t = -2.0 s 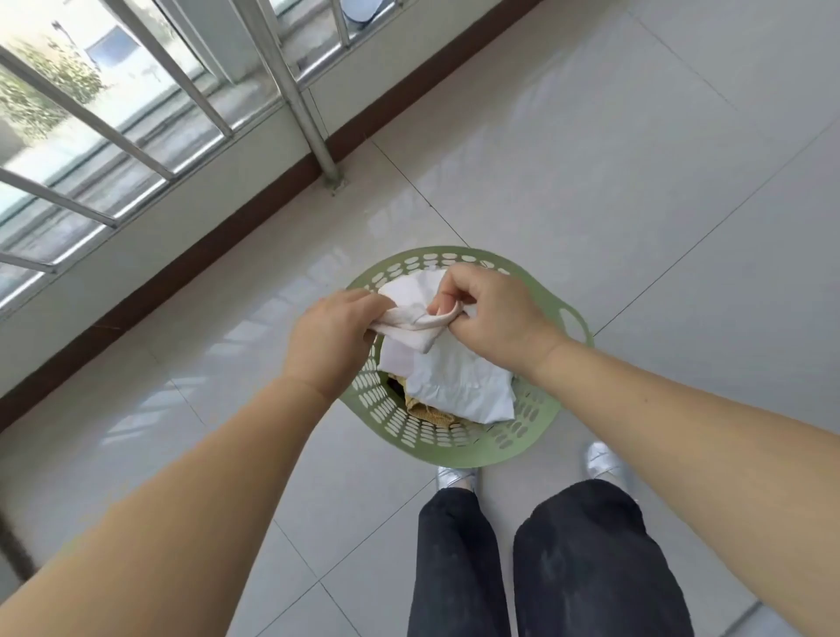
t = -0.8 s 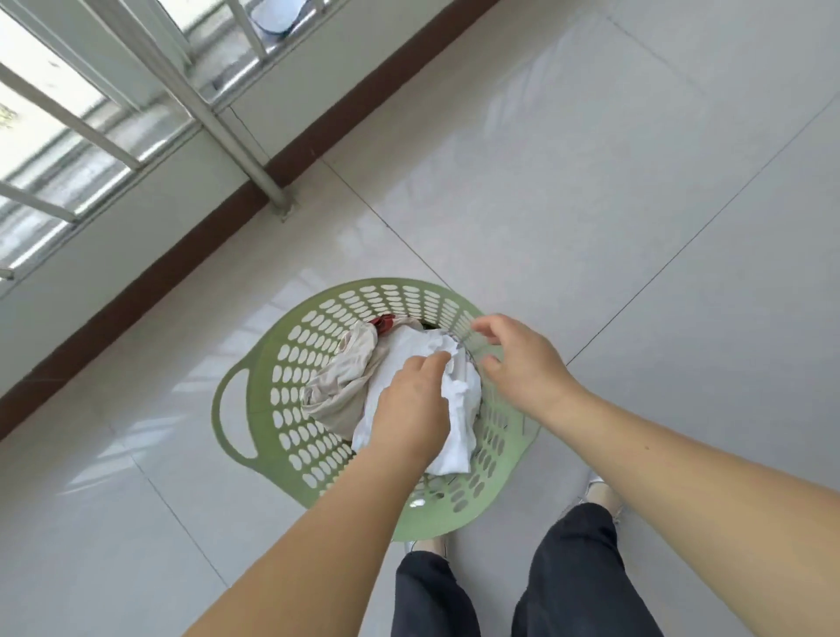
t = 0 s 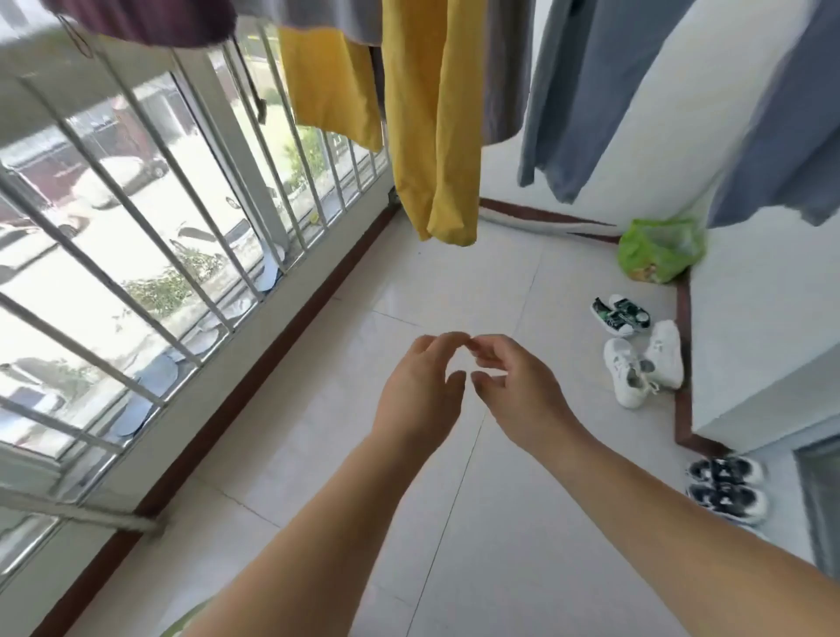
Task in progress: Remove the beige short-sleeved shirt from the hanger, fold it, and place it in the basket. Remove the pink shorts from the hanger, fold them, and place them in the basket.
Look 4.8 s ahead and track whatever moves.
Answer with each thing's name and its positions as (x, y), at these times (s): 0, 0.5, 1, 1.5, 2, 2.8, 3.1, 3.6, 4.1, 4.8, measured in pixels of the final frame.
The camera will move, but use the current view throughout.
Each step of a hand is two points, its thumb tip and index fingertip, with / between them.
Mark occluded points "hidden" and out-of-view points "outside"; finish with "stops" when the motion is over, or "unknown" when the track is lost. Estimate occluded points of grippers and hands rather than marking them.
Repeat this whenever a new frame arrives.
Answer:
pink printed shorts: hidden hidden hidden hidden hidden hidden hidden outside outside (543, 55)
left hand: (460, 364)/(470, 328) outside unknown
right hand: (475, 369)/(464, 340) outside unknown

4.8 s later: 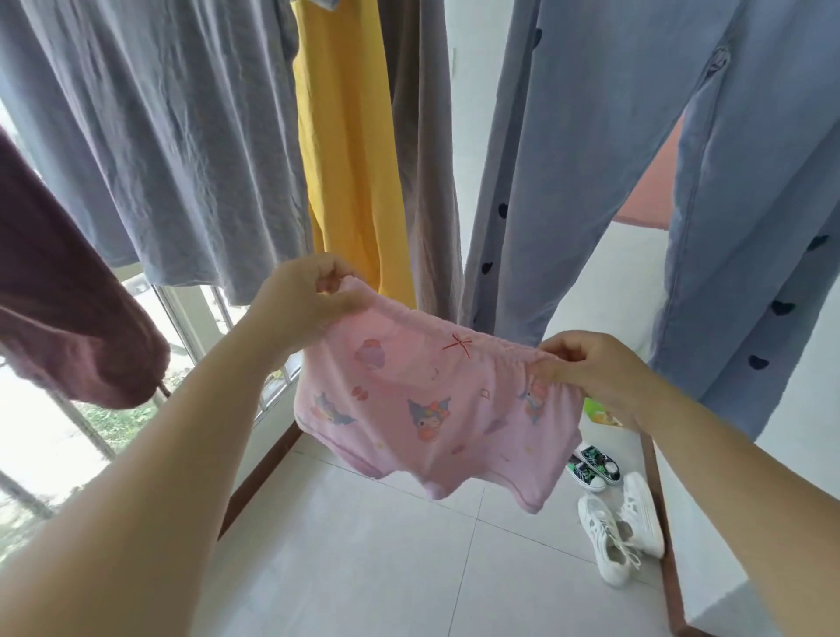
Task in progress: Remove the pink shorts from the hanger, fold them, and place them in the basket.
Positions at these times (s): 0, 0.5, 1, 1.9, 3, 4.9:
pink printed shorts: (440, 401) (446, 424) (399, 484) outside outside hidden
left hand: (383, 300)/(375, 291) (387, 360)/(381, 346) (361, 416)/(367, 375) outside outside unknown
right hand: (527, 369)/(529, 364) (496, 349)/(500, 343) (374, 419)/(374, 406) outside outside unknown

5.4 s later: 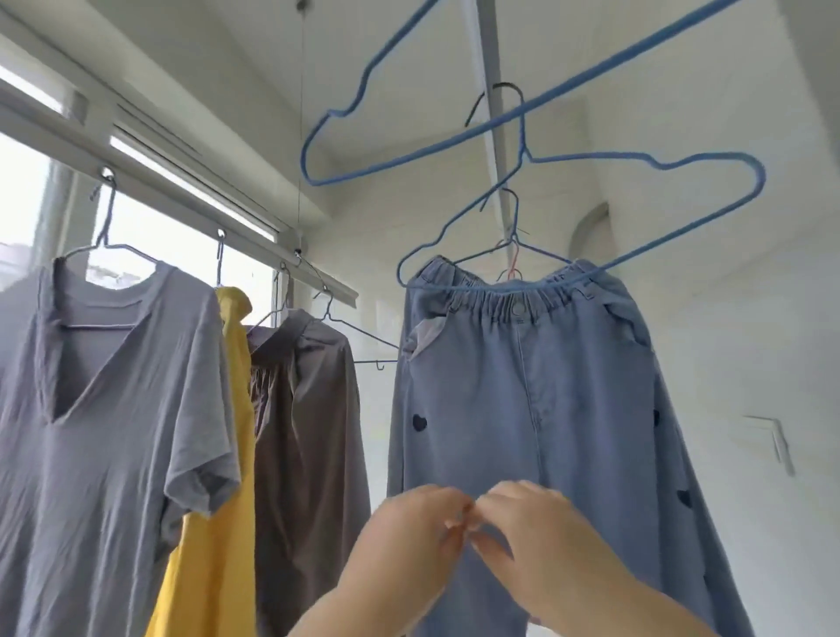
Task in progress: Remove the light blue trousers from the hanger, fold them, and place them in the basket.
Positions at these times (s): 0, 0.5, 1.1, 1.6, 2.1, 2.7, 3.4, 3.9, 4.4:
light blue trousers: (538, 460) (504, 413) (512, 394) (499, 390) (498, 454) (487, 516) (511, 605) outside outside
blue wire hanger: (512, 259) (512, 259) (495, 239) (483, 260) (467, 276) (506, 317) stops

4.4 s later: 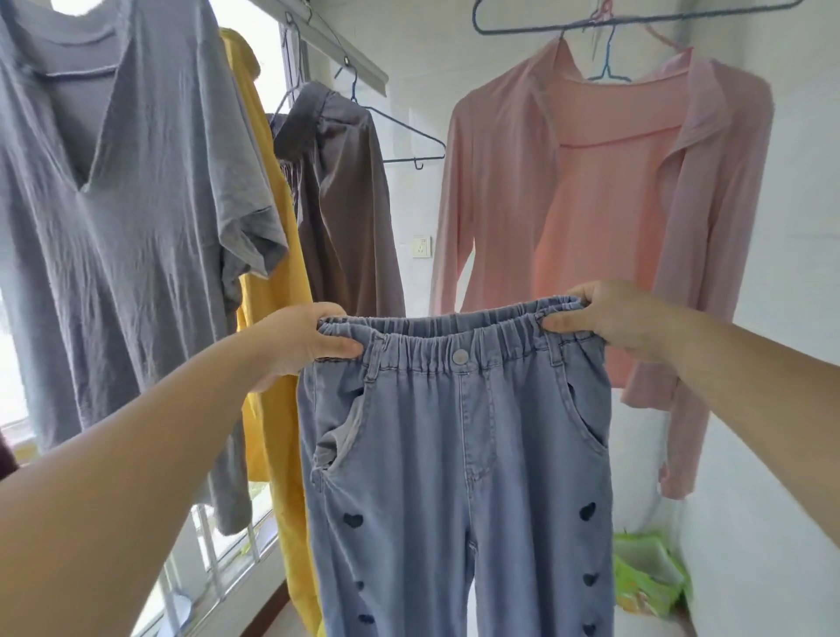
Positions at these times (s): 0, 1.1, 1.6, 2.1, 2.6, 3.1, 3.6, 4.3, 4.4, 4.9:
light blue trousers: (462, 499) (408, 618) outside outside outside hidden hidden hidden hidden hidden
left hand: (365, 354)/(358, 348) (341, 386)/(385, 419) (337, 533)/(313, 465) (240, 610)/(239, 568) outside unknown
right hand: (536, 329)/(539, 324) (336, 468)/(356, 440) (359, 451)/(329, 420) (336, 586)/(321, 566) outside unknown

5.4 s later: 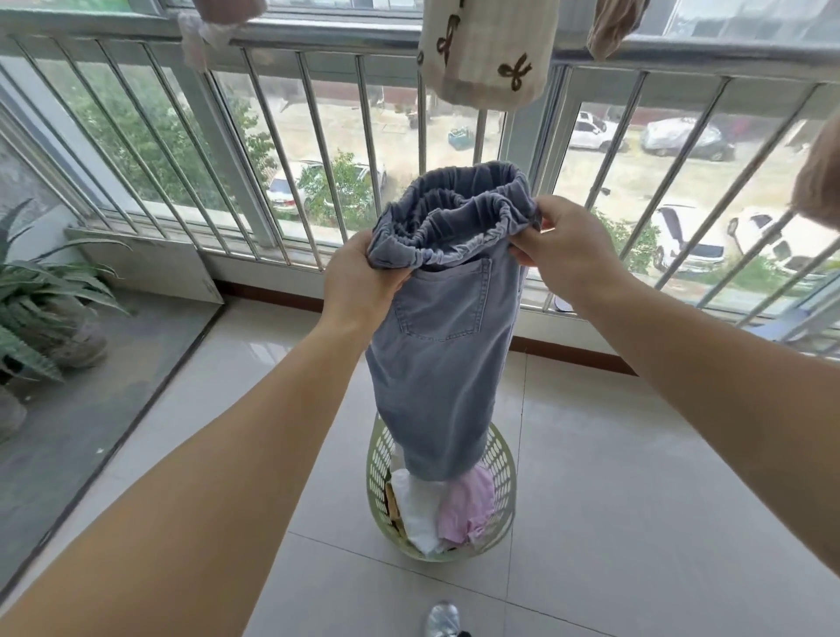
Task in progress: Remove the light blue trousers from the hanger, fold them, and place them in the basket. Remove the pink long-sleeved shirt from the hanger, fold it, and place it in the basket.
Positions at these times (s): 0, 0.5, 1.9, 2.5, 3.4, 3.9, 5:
light blue trousers: (440, 335) (438, 407) (433, 433) (432, 481) (432, 481) hidden hidden
left hand: (420, 264)/(406, 245) (416, 419)/(408, 398) (416, 398)/(412, 380) (382, 501)/(409, 472) outside unknown
right hand: (502, 216)/(504, 230) (503, 384)/(508, 389) (462, 378)/(461, 377) (475, 499)/(464, 482) outside unknown

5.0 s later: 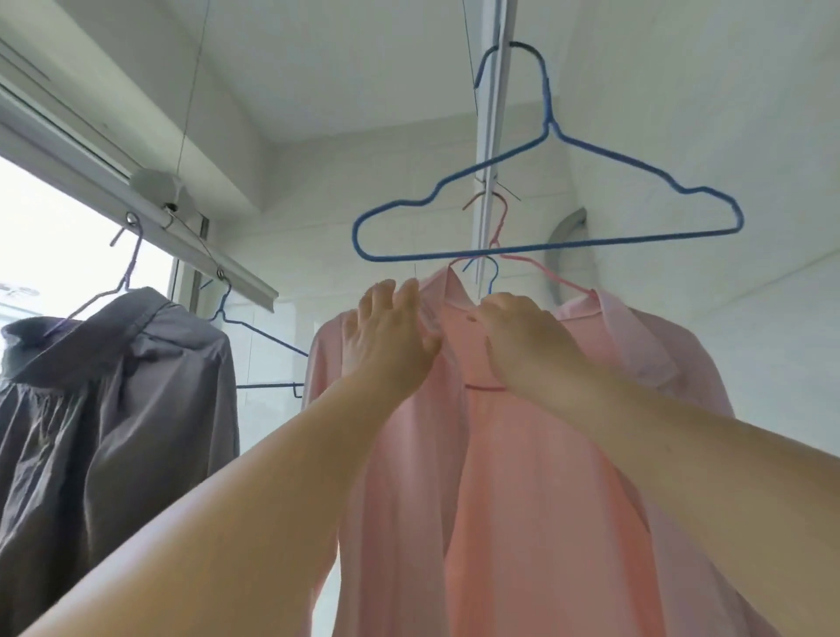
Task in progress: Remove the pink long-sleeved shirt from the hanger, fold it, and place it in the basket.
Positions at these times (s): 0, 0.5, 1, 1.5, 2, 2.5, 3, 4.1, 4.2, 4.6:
pink long-sleeved shirt: (538, 486) (520, 441) (498, 436) (497, 507) outside outside outside hidden hidden hidden
pink wire hanger: (505, 309) (506, 310) (498, 321) (475, 315) (449, 291) (449, 291) hidden hidden hidden hidden
left hand: (436, 322)/(414, 274) (440, 301)/(434, 293) (369, 331)/(378, 341) (372, 398)/(386, 406) (413, 448)/(423, 464) outside outside unknown
right hand: (502, 334)/(471, 314) (469, 284)/(453, 264) (480, 276)/(468, 276) (490, 282)/(469, 246) (496, 410)/(475, 368) outside outside outside outside outside

